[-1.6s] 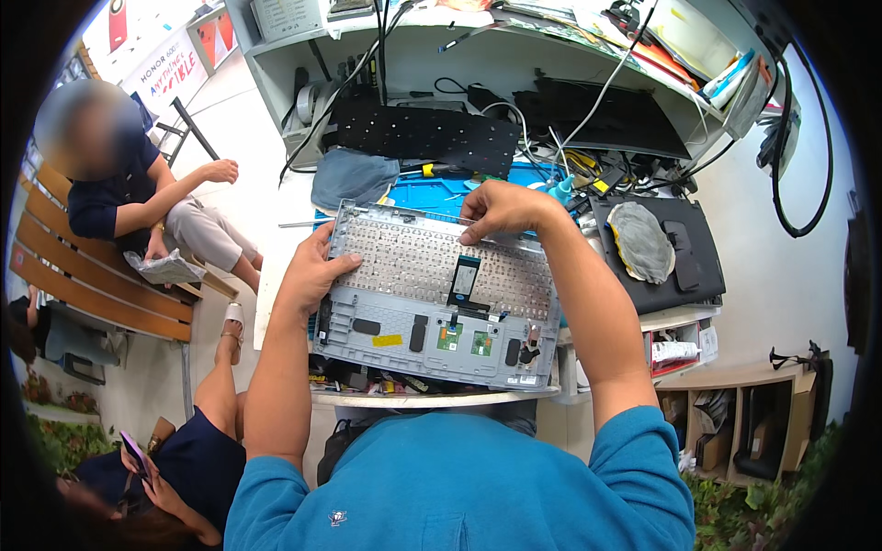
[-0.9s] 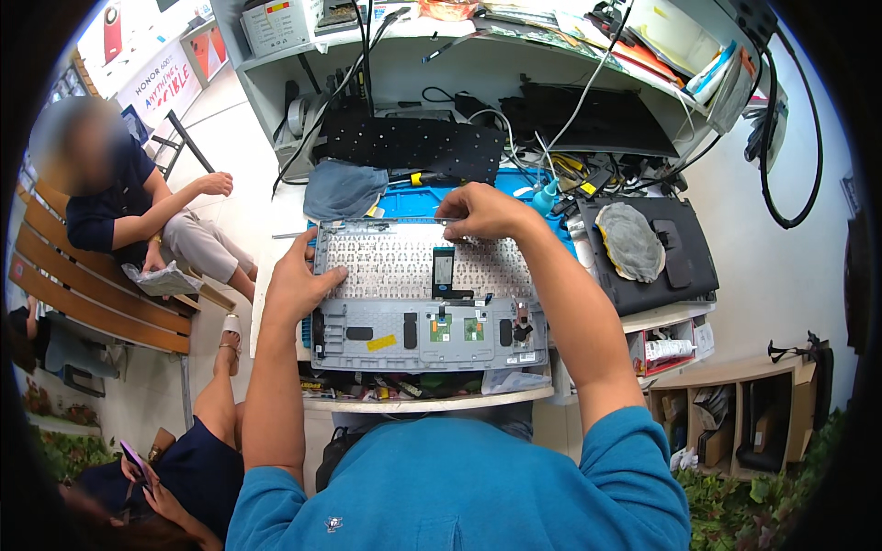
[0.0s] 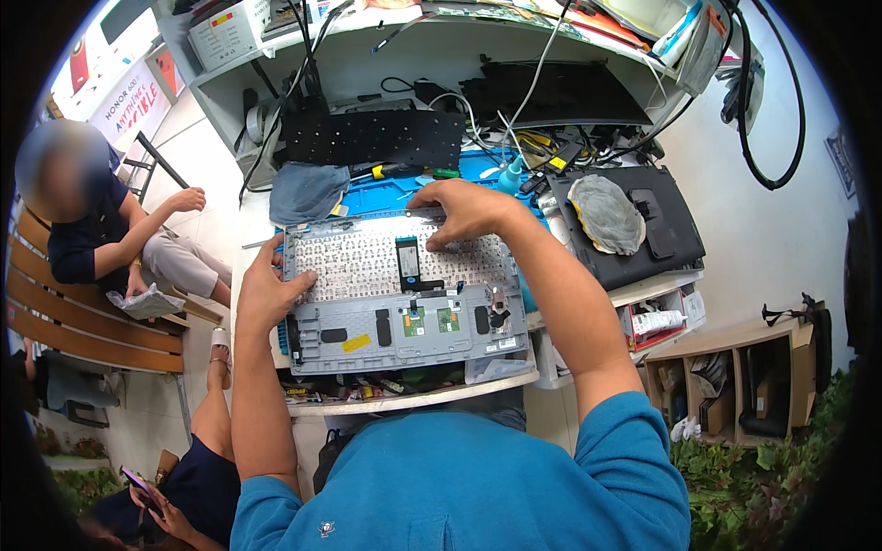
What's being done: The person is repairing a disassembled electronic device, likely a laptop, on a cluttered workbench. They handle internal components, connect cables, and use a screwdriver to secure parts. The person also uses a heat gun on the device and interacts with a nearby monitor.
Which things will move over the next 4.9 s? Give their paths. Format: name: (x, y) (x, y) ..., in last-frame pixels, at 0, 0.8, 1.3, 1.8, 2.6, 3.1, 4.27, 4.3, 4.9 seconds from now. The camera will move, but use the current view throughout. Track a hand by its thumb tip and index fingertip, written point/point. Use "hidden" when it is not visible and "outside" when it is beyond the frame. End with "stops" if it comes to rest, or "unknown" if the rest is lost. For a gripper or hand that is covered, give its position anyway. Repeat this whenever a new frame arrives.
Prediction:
thin silver screwdriver: (259, 245) (259, 245) (259, 245) (259, 245) (259, 245) hidden (361, 194) (360, 196) (351, 196)
left hand: (313, 278)/(282, 237) (312, 278)/(285, 243) (319, 279)/(287, 246) (329, 276)/(275, 244) (326, 275)/(276, 246) (296, 272)/(275, 241) (342, 205)/(342, 192) (338, 210)/(337, 198) (254, 297)/(263, 313)
right hand: (434, 246)/(413, 209) (495, 263)/(513, 241) (499, 267)/(518, 243) (486, 264)/(515, 237) (486, 263)/(507, 239) (497, 265)/(506, 236) (527, 286)/(521, 276) stops

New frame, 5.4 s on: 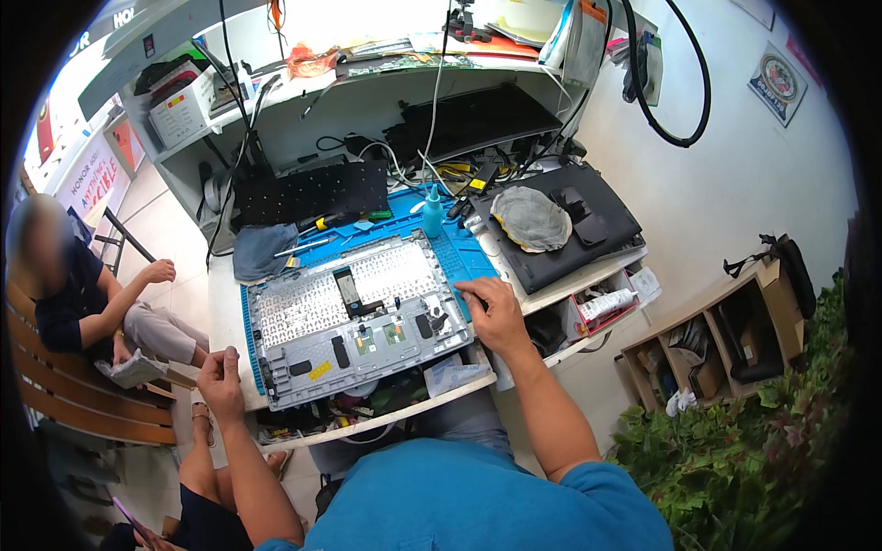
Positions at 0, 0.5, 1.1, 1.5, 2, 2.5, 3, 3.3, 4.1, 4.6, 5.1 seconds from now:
perforated metal keyboard backplate: hidden hidden hidden hidden hidden outside (602, 24) (596, 155) (288, 316) (274, 230) (293, 255)
left hand: (229, 350)/(234, 360) (235, 359)/(238, 366) (241, 350)/(238, 346) (228, 338)/(231, 349) (234, 337)/(235, 345) (236, 338)/(236, 345) (228, 340)/(229, 346) (212, 364)/(203, 356) (227, 312)/(237, 290) (233, 248)/(226, 198) (267, 270)/(250, 228)
right hand: (469, 297)/(460, 290) (469, 298)/(461, 290) (458, 297)/(453, 286) (491, 239)/(480, 227) outside outside (658, 109)/(639, 77) (636, 286)/(624, 254) (454, 317)/(424, 322) (447, 277)/(438, 267) (358, 258)/(351, 257)

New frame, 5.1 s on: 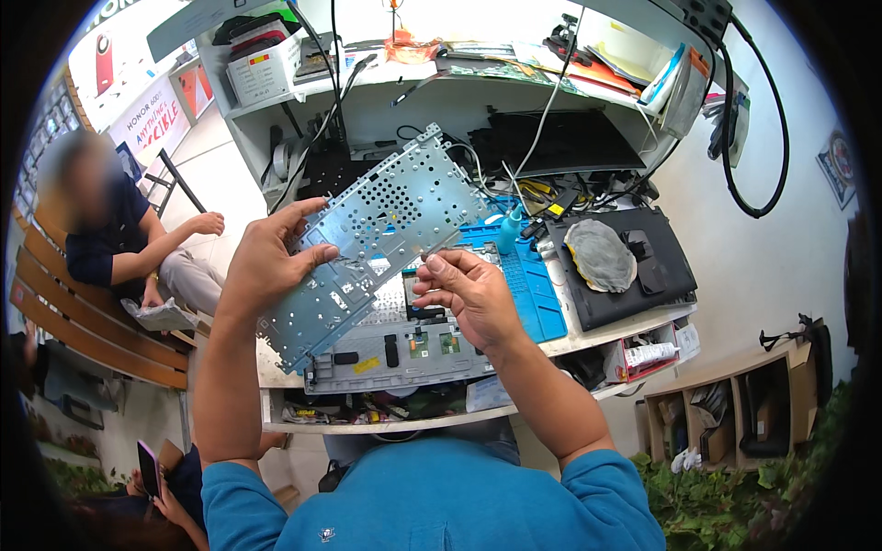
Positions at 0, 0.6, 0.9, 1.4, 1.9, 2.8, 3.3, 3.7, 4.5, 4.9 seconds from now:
perforated metal keyboard backplate: (365, 245) (359, 247) (377, 266) (375, 274) (351, 237) (390, 268) (403, 280) (405, 287) stops
left hand: (335, 256)/(323, 207) (323, 255)/(309, 209) (346, 277)/(333, 224) (336, 284)/(332, 230) (315, 230)/(322, 194) (369, 257)/(376, 228) (383, 272)/(393, 243) (391, 280)/(402, 252) stops
right hand: (435, 264)/(425, 260) (503, 251)/(494, 250) (464, 225)/(474, 228) (498, 201)/(503, 221) (494, 288)/(492, 280) (462, 336)/(443, 320) (462, 342)/(445, 325) (461, 343)/(445, 325) (487, 313)/(487, 289) (514, 307)/(512, 289)

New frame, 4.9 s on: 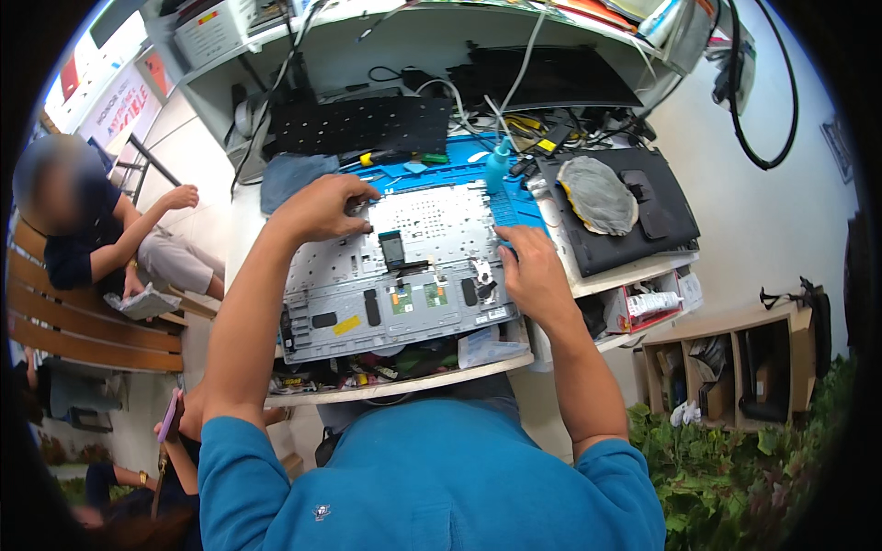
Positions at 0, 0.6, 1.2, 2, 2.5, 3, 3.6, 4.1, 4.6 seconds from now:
left hand: (366, 228)/(374, 197) (358, 225)/(369, 201) (354, 226)/(368, 202) (357, 228)/(369, 205) (355, 227)/(370, 205) (357, 226)/(368, 210) (358, 228)/(369, 213) (358, 228)/(369, 203) (320, 200)/(327, 174)

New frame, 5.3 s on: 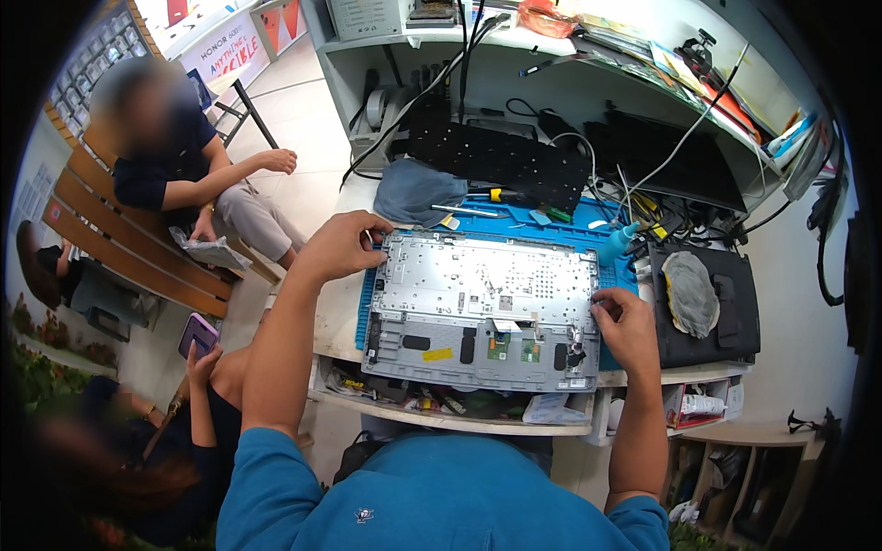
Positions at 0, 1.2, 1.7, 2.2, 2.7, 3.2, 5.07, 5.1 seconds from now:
left hand: (382, 257)/(388, 231) (386, 246)/(389, 227) (387, 259)/(376, 252) (385, 264)/(384, 244) (386, 261)/(384, 242) (389, 240)/(390, 228) (399, 243)/(399, 221) (399, 243)/(400, 220)

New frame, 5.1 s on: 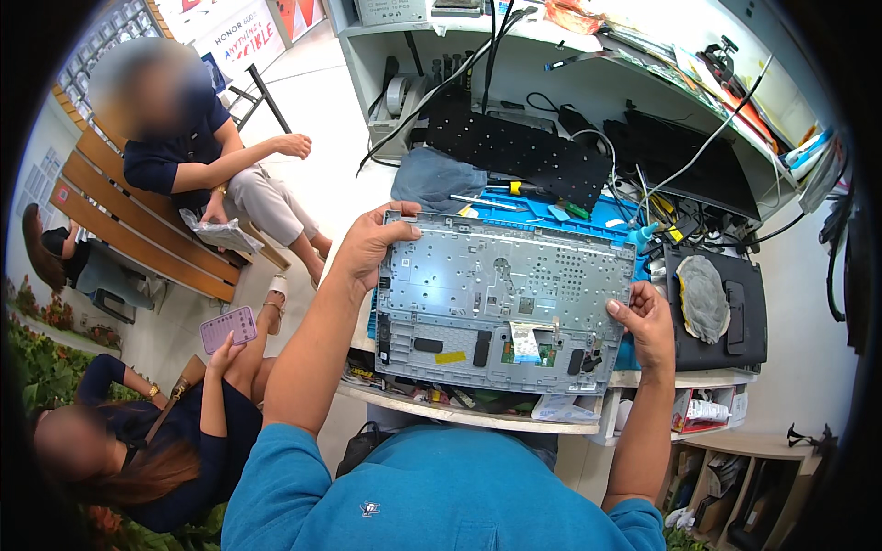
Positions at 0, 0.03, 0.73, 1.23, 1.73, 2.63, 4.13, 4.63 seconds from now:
gray laptop top case with keyboard: (502, 303) (502, 303) (499, 306) (498, 305) (501, 319) stops
left hand: (415, 232)/(416, 210) (416, 231)/(417, 208) (418, 235)/(422, 208) (422, 234)/(427, 207) (432, 244)/(427, 224) (425, 250)/(408, 222) (412, 205)/(397, 198) (426, 216)/(411, 212)
right hand: (612, 303)/(622, 294) (612, 304)/(622, 294) (608, 306)/(618, 298) (483, 230)/(480, 204) (442, 243)/(450, 227) (741, 268)/(739, 263) (761, 224)/(761, 217) (730, 230)/(723, 229)

